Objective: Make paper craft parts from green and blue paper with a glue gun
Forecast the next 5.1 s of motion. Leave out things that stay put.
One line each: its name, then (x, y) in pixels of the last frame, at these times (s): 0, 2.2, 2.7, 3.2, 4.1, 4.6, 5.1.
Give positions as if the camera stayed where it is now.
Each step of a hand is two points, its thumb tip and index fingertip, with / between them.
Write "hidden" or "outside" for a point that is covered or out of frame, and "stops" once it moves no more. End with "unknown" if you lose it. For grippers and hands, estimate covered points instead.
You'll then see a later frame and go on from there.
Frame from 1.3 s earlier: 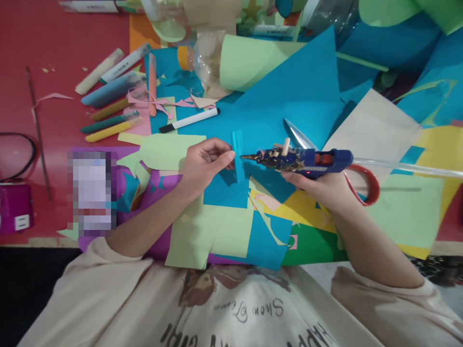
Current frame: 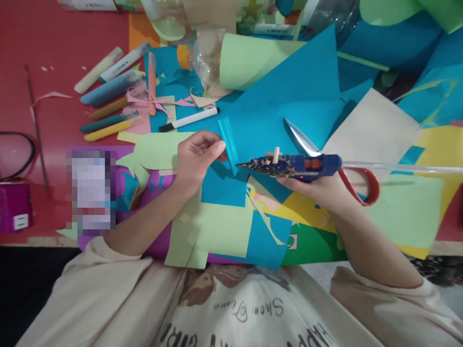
dark blue hot glue gun: (300, 166) (403, 149) stops
thin rolled blue paper tube: (229, 145) (230, 150) (238, 163) (245, 163) (247, 169) stops
left hand: (226, 145)/(224, 147) (234, 145)/(223, 152) (241, 163)/(228, 167) (242, 167)/(236, 163) (244, 172)/(237, 172) (245, 172)/(242, 149) (247, 171)/(241, 151)

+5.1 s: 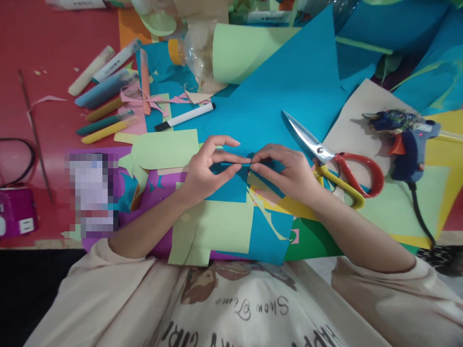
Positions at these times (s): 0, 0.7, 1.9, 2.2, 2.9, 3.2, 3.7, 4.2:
left hand: (245, 167)/(237, 147) (244, 169)/(249, 160) (245, 173)/(255, 161) (246, 172)/(255, 163) (242, 164)/(247, 160) (243, 165)/(244, 161) (245, 168)/(243, 167) (246, 168)/(242, 170)
right hand: (250, 165)/(250, 170) (252, 161)/(252, 167) (251, 166)/(250, 167) (253, 165)/(249, 164) (259, 165)/(248, 159) (255, 170)/(243, 156) (253, 173)/(239, 163) (254, 173)/(238, 164)

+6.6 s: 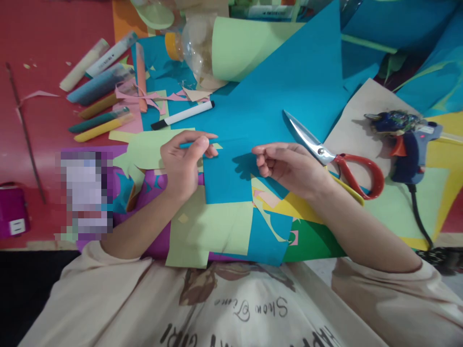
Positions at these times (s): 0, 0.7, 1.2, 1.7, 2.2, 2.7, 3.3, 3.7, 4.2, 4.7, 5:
thin rolled blue paper tube: (226, 143) (235, 150) (239, 150) (258, 126) (257, 140) stops
small blue paper rectangle: (229, 172) (229, 172) (229, 172) (229, 172) (226, 178) (237, 172) (200, 115) (247, 176) (243, 185) (244, 181) (244, 187)
left hand: (207, 133)/(217, 144) (232, 152)/(232, 150) (231, 152)/(230, 150) (226, 162)/(220, 142) (226, 163)/(223, 156) (234, 160)/(222, 160) (186, 124)/(176, 119) (242, 165)/(230, 163) (238, 165)/(246, 157) (234, 166)/(245, 157) (242, 174)/(245, 157)
right hand: (261, 151)/(255, 152) (258, 156)/(261, 164) (261, 151)/(258, 149) (281, 132)/(281, 131) (278, 140)/(272, 119) (258, 158)/(254, 160) (264, 153)/(256, 142) (257, 157)/(258, 154) (255, 162)/(250, 162) (257, 158)/(247, 159) (251, 166)/(245, 163)

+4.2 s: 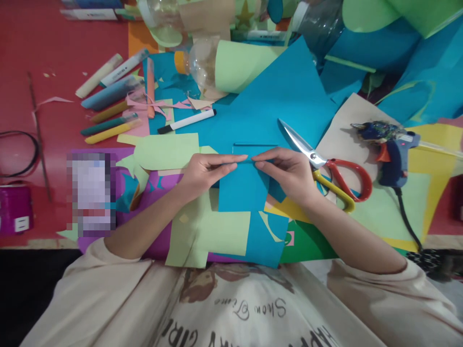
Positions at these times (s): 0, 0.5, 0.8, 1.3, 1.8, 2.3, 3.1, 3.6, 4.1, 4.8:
small blue paper rectangle: (242, 183) (243, 179) (243, 184) (241, 187) (241, 187) (239, 180) (245, 193) (242, 189) (241, 176) (242, 186)
left hand: (237, 167)/(245, 160) (234, 168)/(244, 159) (241, 174)/(244, 160) (244, 175)/(245, 168) (244, 172)/(243, 169) (236, 164)/(238, 157) (246, 182)/(244, 172) (243, 173)/(242, 170) (233, 160)/(235, 153) (240, 169)/(241, 165)
right hand: (253, 164)/(249, 164) (255, 160)/(246, 162) (249, 168)/(244, 165) (246, 171)/(242, 169) (249, 169)/(243, 170) (254, 163)/(251, 162) (246, 173)/(242, 174) (248, 171)/(247, 171) (258, 160)/(260, 155) (249, 168)/(247, 166)

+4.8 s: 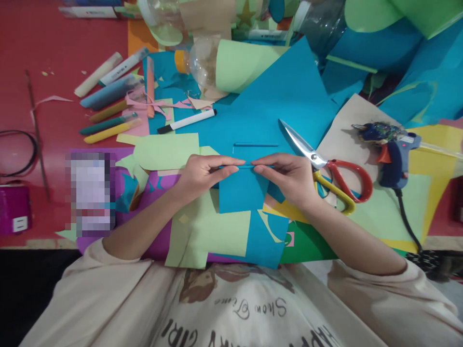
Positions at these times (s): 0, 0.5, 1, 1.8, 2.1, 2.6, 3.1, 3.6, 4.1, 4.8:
small blue paper rectangle: (242, 187) (242, 183) (242, 182) (242, 185) (242, 182) (242, 181) (241, 181) (238, 188) (241, 183) (240, 178)
left hand: (240, 169)/(242, 165) (238, 165)/(241, 161) (238, 165)/(241, 160) (238, 165)/(242, 161) (238, 167)/(242, 161) (238, 165)/(238, 164) (237, 162)/(234, 164) (240, 171)/(243, 172) (241, 167)/(236, 167) (235, 161)/(238, 155)

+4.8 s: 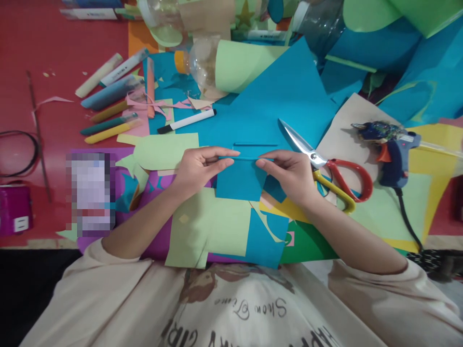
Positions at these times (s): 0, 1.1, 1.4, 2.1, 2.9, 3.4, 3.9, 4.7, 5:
small blue paper rectangle: (239, 177) (244, 183) (241, 188) (243, 184) (242, 184) (242, 186) (242, 184) (242, 181) (244, 180)
left hand: (235, 161)/(238, 155) (234, 161)/(239, 158) (238, 165)/(241, 165) (239, 168)/(243, 165) (239, 166)/(242, 165) (238, 168)/(244, 165) (240, 167)/(242, 167) (238, 166)/(242, 166) (237, 169)/(238, 170)
right hand: (252, 162)/(252, 166) (255, 163)/(250, 161) (249, 169)/(244, 166) stops

